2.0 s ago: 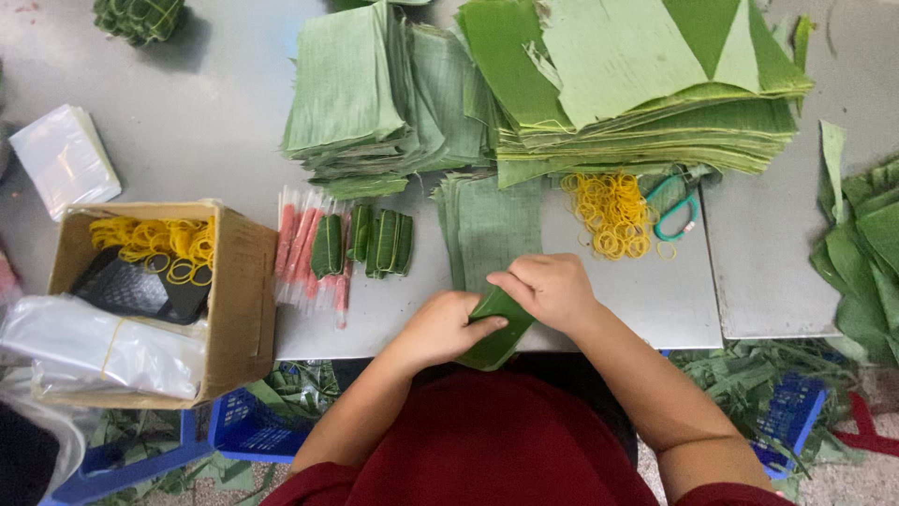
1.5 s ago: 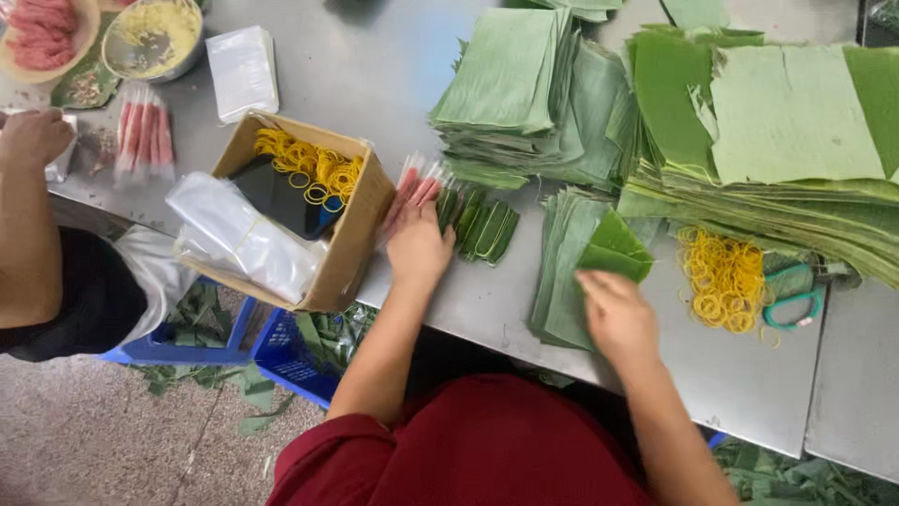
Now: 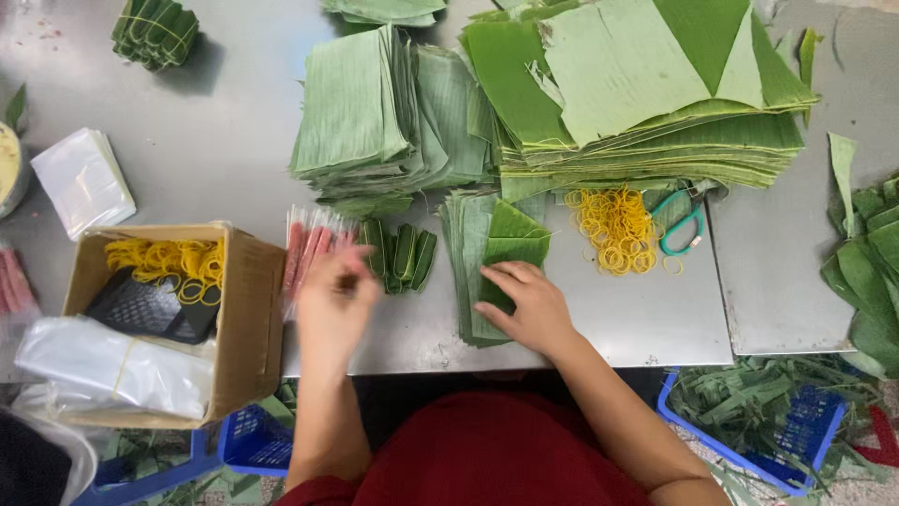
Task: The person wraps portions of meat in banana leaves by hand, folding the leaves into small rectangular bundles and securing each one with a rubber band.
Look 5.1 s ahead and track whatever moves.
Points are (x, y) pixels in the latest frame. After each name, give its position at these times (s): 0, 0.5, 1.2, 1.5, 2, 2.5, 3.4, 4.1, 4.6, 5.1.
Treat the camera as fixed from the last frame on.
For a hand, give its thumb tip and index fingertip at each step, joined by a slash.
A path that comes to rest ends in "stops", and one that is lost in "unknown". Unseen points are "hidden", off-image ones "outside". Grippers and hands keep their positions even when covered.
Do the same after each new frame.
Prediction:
folded banana leaf wrapper: (514, 250) (519, 244) (523, 236) (525, 232) (514, 238) (510, 267) (514, 257) (507, 244) (496, 251) (485, 268)
plastic-wrapped meat stick: (351, 267) (493, 274) (511, 262) hidden hidden hidden hidden hidden hidden hidden
left hand: (369, 279)/(366, 272) (469, 264)/(483, 266) (504, 274)/(499, 259) (513, 262)/(512, 248) (505, 264)/(501, 253) (502, 313)/(508, 302) (504, 262)/(504, 246) (500, 254)/(494, 231) (501, 264)/(494, 234) (497, 278)/(492, 263)
right hand: (487, 304)/(488, 270) (525, 279)/(528, 295) (523, 277)/(527, 263) (529, 263)/(528, 252) (524, 272)/(521, 255) (528, 301)/(519, 278) (523, 274)/(517, 255) (531, 257)/(514, 235) (520, 262)/(519, 225) (502, 316)/(483, 267)

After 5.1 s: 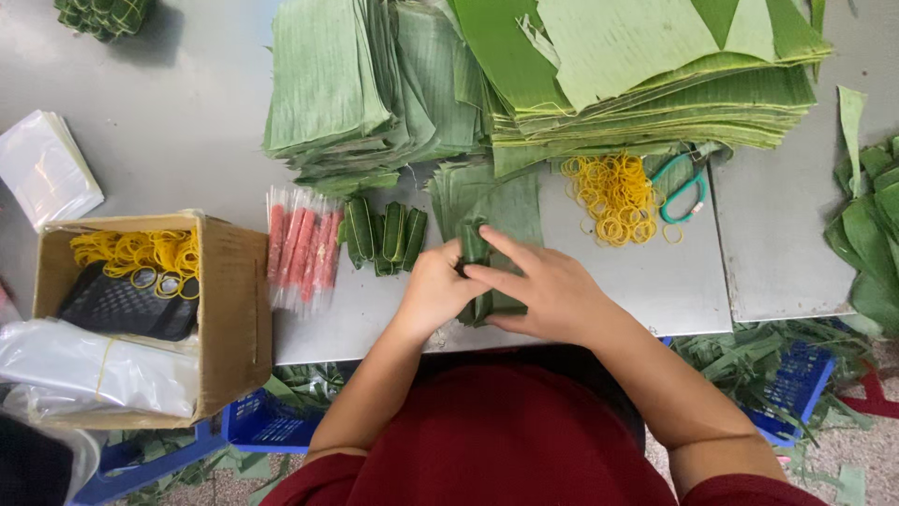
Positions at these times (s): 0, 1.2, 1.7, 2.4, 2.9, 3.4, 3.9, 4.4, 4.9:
folded banana leaf wrapper: (476, 267) hidden (534, 320) (518, 287) (496, 268) (486, 263) (442, 240) (487, 270) (493, 317)
yellow rubber band: hidden hidden hidden hidden (521, 262) (486, 259) (472, 283) (489, 274) (492, 314)
left hand: (489, 277)/(484, 260) (473, 282)/(529, 307) (523, 355)/(530, 273) (530, 324)/(503, 245) (482, 306)/(500, 234) (497, 310)/(472, 222) (437, 262)/(462, 219) (515, 312)/(471, 227) (489, 370)/(509, 267)
right hand: (494, 319)/(472, 271) (494, 310)/(496, 287) (531, 274)/(517, 276) (613, 165)/(629, 159) (526, 273)/(530, 266) (518, 292)/(499, 280) (488, 324)/(501, 309) (530, 290)/(496, 253) (527, 281)/(501, 289)

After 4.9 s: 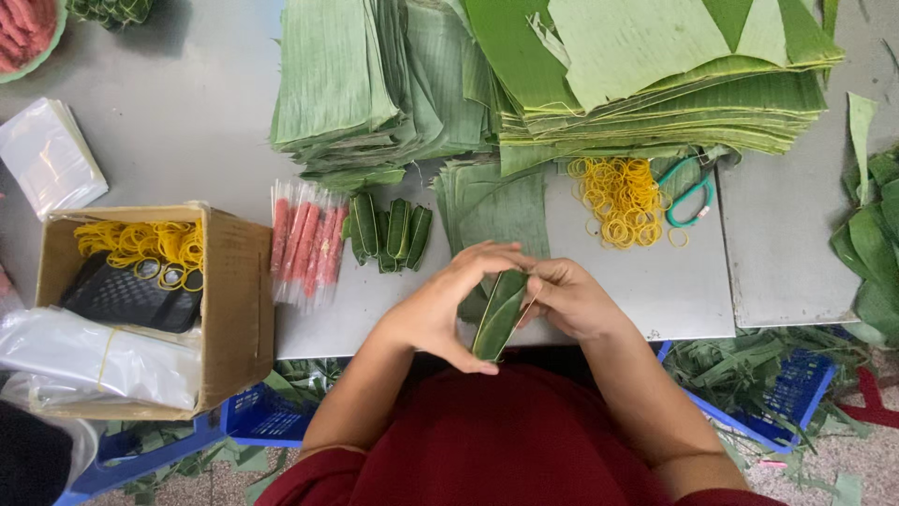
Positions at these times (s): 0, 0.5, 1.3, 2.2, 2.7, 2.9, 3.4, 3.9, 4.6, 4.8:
folded banana leaf wrapper: (500, 315) (360, 220) (361, 234) stops
pale banana leaf sheet: hidden (631, 28) (466, 155) (468, 146) (594, 143) (519, 192) (612, 56) (593, 38) stops
black smartphone: (131, 297) (131, 297) (131, 297) (131, 297) (131, 297) (131, 297) (127, 292) (110, 305) (6, 299) (182, 350)
open cardboard box: (152, 311) (152, 311) (152, 311) (152, 311) (152, 311) (152, 311) (152, 311) (127, 330) (162, 331) (162, 331)
left hand: (495, 369)/(517, 264) (390, 288)/(391, 231) (456, 209)/(477, 201) (443, 203)/(451, 184) (301, 198)/(319, 184) (381, 208)/(412, 186) (120, 274)/(67, 283) (112, 300)/(45, 328) (87, 352)/(62, 357) (199, 354)/(167, 349)
right hand: (534, 279)/(507, 287) (568, 108)/(601, 74) (556, 210)/(524, 245) (496, 250)/(501, 230) (613, 202)/(602, 200) (510, 244)/(528, 203) (613, 129)/(647, 96) (617, 165)/(654, 128) (540, 223)/(543, 195) (516, 269)/(513, 230)

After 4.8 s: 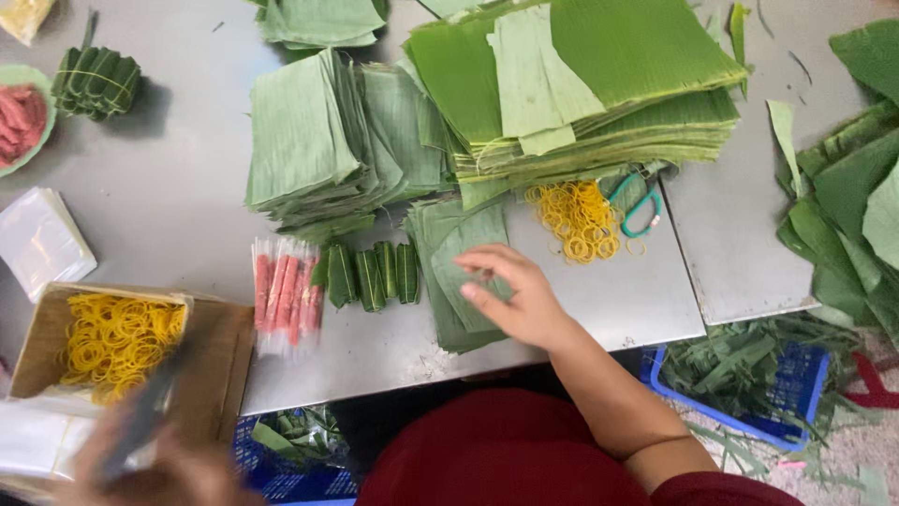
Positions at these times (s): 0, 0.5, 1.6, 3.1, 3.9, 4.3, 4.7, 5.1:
pale banana leaf sheet: (539, 79) (539, 79) (528, 138) (488, 324) (516, 262) (471, 279) stops
black smartphone: (155, 394) (662, 236) (680, 206) (654, 223) stops
left hand: (171, 397)/(141, 394) (573, 267)/(567, 223) (545, 196)/(542, 164) (443, 271)/(480, 270) (489, 338)/(488, 301) (389, 300)/(381, 294) (295, 276)/(272, 277) (286, 271)/(269, 271)
right hand: (465, 289)/(458, 254) (664, 240)/(667, 227) (670, 213)/(648, 202) (497, 358)/(474, 335) (554, 258)/(547, 249) (470, 318)/(454, 306) (465, 333)/(449, 307) (456, 326)/(451, 301)

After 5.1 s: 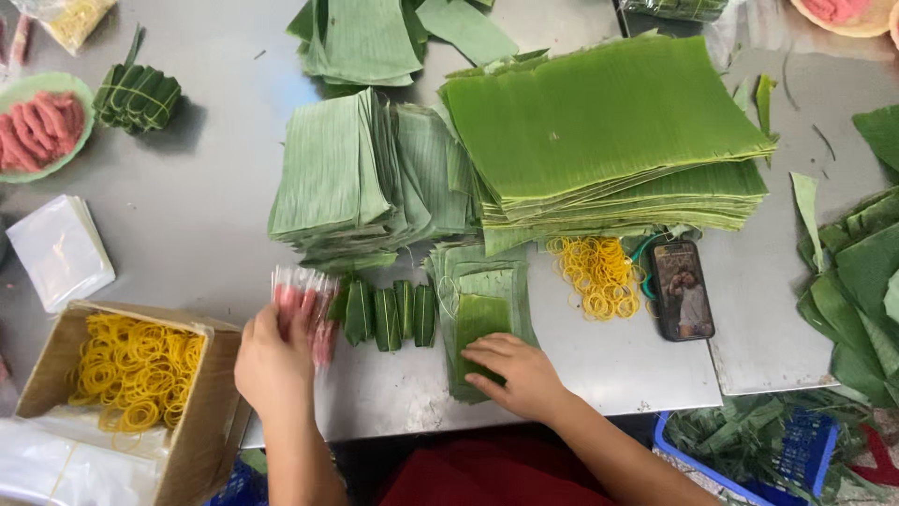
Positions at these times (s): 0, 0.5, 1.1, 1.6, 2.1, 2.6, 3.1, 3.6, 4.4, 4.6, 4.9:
pale banana leaf sheet: (482, 330) (488, 341) (490, 341) (485, 337) (485, 327) (492, 325) (478, 332) (479, 360) (483, 342) (484, 328) (484, 309)
plastic-wrapped meat stick: (295, 306) (480, 364) (492, 366) (486, 360) hidden hidden hidden hidden hidden hidden hidden
left hand: (303, 310)/(285, 309) (454, 352)/(472, 349) (468, 362)/(458, 364) (478, 399)/(480, 362) (481, 369)/(479, 350) (482, 340)/(477, 328) (491, 412)/(492, 388) (474, 409)/(477, 391) (480, 354)/(478, 335) (478, 339)/(476, 321) (480, 318)/(477, 304)
right hand: (469, 379)/(465, 352) (502, 374)/(500, 369) (519, 371)/(536, 378) (505, 384)/(493, 363) (496, 369)/(495, 346) (498, 342)/(494, 324) (495, 347)/(488, 325) (502, 410)/(490, 354) (490, 354)/(490, 332) (492, 349)/(489, 327) (494, 321)/(490, 301)

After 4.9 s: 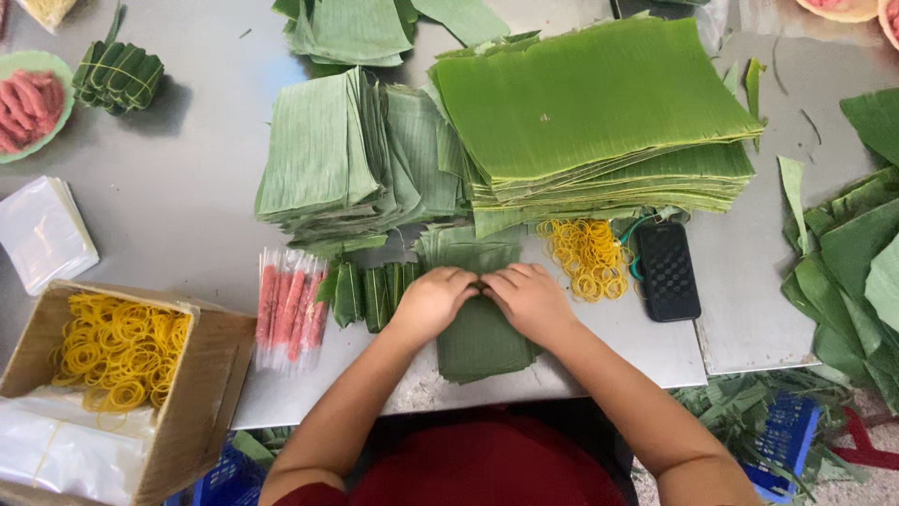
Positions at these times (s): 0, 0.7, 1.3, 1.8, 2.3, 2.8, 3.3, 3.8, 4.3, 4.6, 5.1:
pale banana leaf sheet: (479, 285) (471, 317) (478, 365) (498, 341) (483, 334) (495, 361) (501, 355) (500, 358) (506, 351) (489, 339) (489, 336)
left hand: (474, 294)/(472, 280) (488, 333)/(487, 310) (491, 359)/(493, 338) (490, 388)/(492, 303) (493, 377)/(476, 313) (477, 354)/(506, 331) (482, 346)/(503, 323) (487, 383)/(503, 321) (516, 391)/(493, 311) (499, 380)/(473, 301) (499, 378)/(472, 297)
right hand: (489, 296)/(485, 277) (494, 322)/(483, 298) (486, 406)/(469, 330) (512, 385)/(497, 328) (494, 367)/(480, 321) (483, 370)/(476, 347) (482, 369)/(473, 344) (511, 329)/(499, 326) (566, 272)/(575, 263) (613, 256)/(621, 252) (617, 265)/(616, 258)

